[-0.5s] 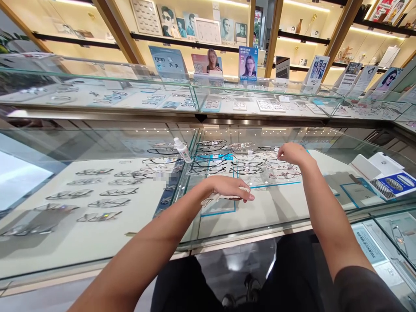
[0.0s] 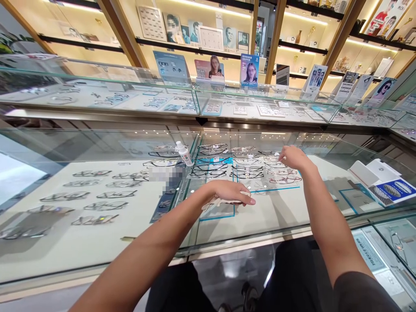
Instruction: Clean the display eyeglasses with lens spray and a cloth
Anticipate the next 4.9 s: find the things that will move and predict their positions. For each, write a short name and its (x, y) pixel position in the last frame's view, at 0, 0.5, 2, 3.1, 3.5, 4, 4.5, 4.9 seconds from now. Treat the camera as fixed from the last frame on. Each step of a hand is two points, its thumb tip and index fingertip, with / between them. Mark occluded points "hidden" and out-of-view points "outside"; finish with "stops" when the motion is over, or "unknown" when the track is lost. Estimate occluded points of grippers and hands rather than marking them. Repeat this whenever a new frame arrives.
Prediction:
clear pinkish round eyeglasses: hidden hidden (235, 145) (246, 155) (248, 147) (245, 153) (254, 139) (270, 135)
beige cleaning cloth: (221, 202) (216, 201) (197, 179) (176, 182) (180, 179) (200, 181) (206, 174) (209, 175)
left hand: (257, 209)/(242, 205) (255, 197)/(239, 197) (237, 147)/(233, 152) (222, 149)/(216, 151) (221, 140)/(223, 140) (240, 145)/(239, 147) (233, 142)/(234, 148) (234, 142)/(230, 146)
right hand: (283, 159)/(279, 163) (284, 153)/(279, 157) (247, 156)/(235, 148) (252, 155)/(258, 158) (257, 145)/(260, 148) (251, 149)/(254, 154) (262, 141)/(263, 145) (273, 134)/(274, 137)

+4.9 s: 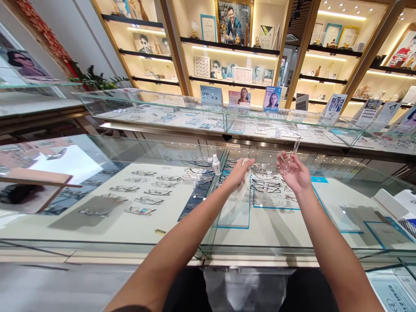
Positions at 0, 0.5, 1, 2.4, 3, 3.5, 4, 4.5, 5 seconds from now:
clear pinkish round eyeglasses: (288, 155) (295, 152) (292, 154) (276, 161) (265, 162) (259, 166) (265, 163) (269, 160) (270, 158)
small white spray bottle: (216, 165) (216, 165) hidden (244, 156) (244, 166) (247, 166) (250, 169) (229, 152) (214, 154)
left hand: (254, 159)/(250, 162) (242, 164)/(239, 160) (230, 156)/(230, 151) (252, 159)/(243, 154) (236, 144)/(243, 166) (251, 158)/(248, 167) (259, 167)/(251, 173) (234, 150)/(232, 155) (219, 155)/(217, 153)
right hand: (291, 154)/(291, 157) (297, 153)/(298, 155) (292, 156)/(293, 156) (279, 159)/(278, 162) (268, 163)/(265, 166) (261, 169)/(258, 172) (268, 164)/(265, 165) (271, 162)/(269, 163) (273, 161)/(271, 161)

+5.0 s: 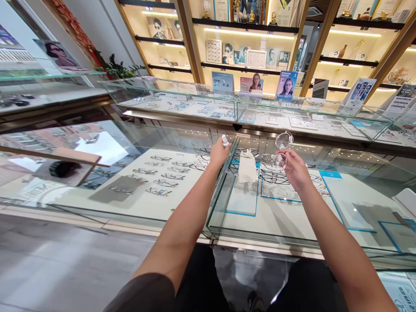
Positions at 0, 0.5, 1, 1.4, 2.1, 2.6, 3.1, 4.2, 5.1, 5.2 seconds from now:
beige cleaning cloth: (247, 167) (247, 167) (247, 167) (247, 167) (260, 156) (262, 158) (267, 160) (269, 161) (274, 164) (273, 165)
left hand: (229, 144)/(228, 142) (232, 149)/(228, 146) (234, 145)/(232, 144) (241, 163)/(238, 162) (256, 150)/(253, 140) (259, 148)/(260, 148) (269, 156)/(263, 159) (276, 163)/(278, 158) (280, 168)/(281, 164) (281, 168)/(280, 163)
right hand: (284, 152)/(282, 152) (283, 153)/(281, 153) (285, 152)/(283, 152) (283, 152)/(281, 153) (288, 149)/(286, 150) (281, 152)/(281, 154) (276, 154)/(275, 157) stops

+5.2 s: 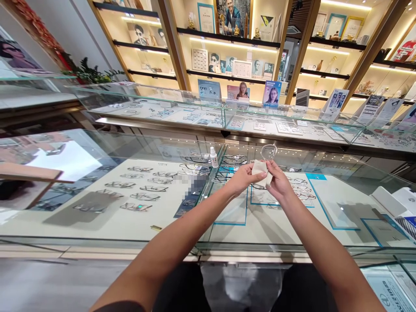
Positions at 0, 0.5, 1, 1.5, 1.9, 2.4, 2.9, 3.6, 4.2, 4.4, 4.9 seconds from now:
clear pinkish round eyeglasses: (266, 160) (264, 162) (266, 162) (265, 162) (267, 158) (260, 169) (257, 173) (258, 172) (270, 158) (279, 154) (268, 158)
beige cleaning cloth: (261, 171) (255, 169) (261, 174) (256, 168) (255, 164) (253, 160) (252, 162) (253, 161) (246, 158) (260, 188) (246, 226)
left hand: (268, 174)/(268, 168) (265, 167)/(264, 169) (267, 176)/(263, 176) (263, 165)/(266, 170) (254, 156)/(259, 166) (256, 158)/(257, 157) (259, 161)/(256, 162) (260, 163)/(257, 160) (249, 152)/(248, 158) (263, 189)/(262, 184) (259, 167)/(255, 165)
right hand: (265, 161)/(265, 162) (262, 164)/(263, 164) (266, 162)/(266, 164) (264, 163)/(264, 165) (269, 160)/(270, 163) (258, 169)/(260, 174) (254, 173)/(257, 176) (256, 170)/(259, 175) (270, 160)/(271, 164) (280, 153)/(280, 158) (275, 157)/(277, 163)

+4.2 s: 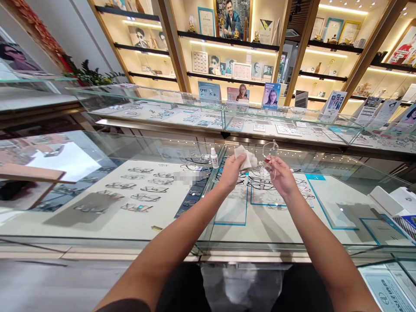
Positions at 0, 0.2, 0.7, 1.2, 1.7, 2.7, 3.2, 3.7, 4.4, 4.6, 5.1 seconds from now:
clear pinkish round eyeglasses: (269, 159) (278, 154) (267, 159) (260, 167) (258, 148) (265, 112) (266, 109) (258, 111) (267, 108) (268, 106) (271, 107)
beige cleaning cloth: (246, 159) (259, 188) (246, 225) stops
left hand: (249, 153)/(248, 158) (263, 189)/(262, 184) (259, 167)/(254, 166) (262, 174)/(258, 153) (256, 154)/(241, 137) (255, 128)/(232, 99) (256, 127)/(234, 93) (247, 118)/(223, 93) (241, 121)/(230, 90) (253, 121)/(232, 86) (259, 123)/(238, 90)
right hand: (269, 160)/(271, 164) (279, 154)/(279, 158) (274, 158)/(276, 164) (267, 169)/(270, 176) (284, 149)/(273, 147) (280, 130)/(292, 102) (282, 128)/(292, 98) (275, 129)/(285, 99) (282, 128)/(295, 97) (285, 127)/(297, 95) (288, 125)/(301, 91)

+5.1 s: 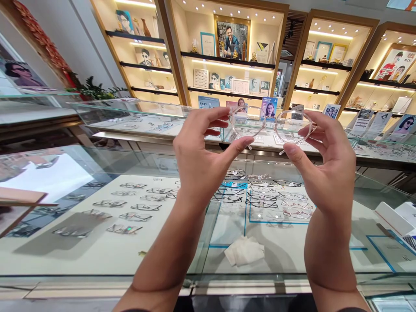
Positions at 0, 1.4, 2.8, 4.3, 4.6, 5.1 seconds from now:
clear pinkish round eyeglasses: (270, 127) (265, 119) (263, 119) (265, 122) (263, 123) (257, 122)
left hand: (257, 143)/(236, 111) (250, 139)/(226, 106) (250, 138)/(229, 102) (257, 139)/(222, 99) (255, 140)/(218, 97) (251, 139)/(215, 101)
right hand: (287, 144)/(299, 111) (282, 140)/(300, 114) (278, 143)/(299, 113) (311, 124)/(293, 117) (308, 126)/(292, 119) (300, 125)/(284, 124)

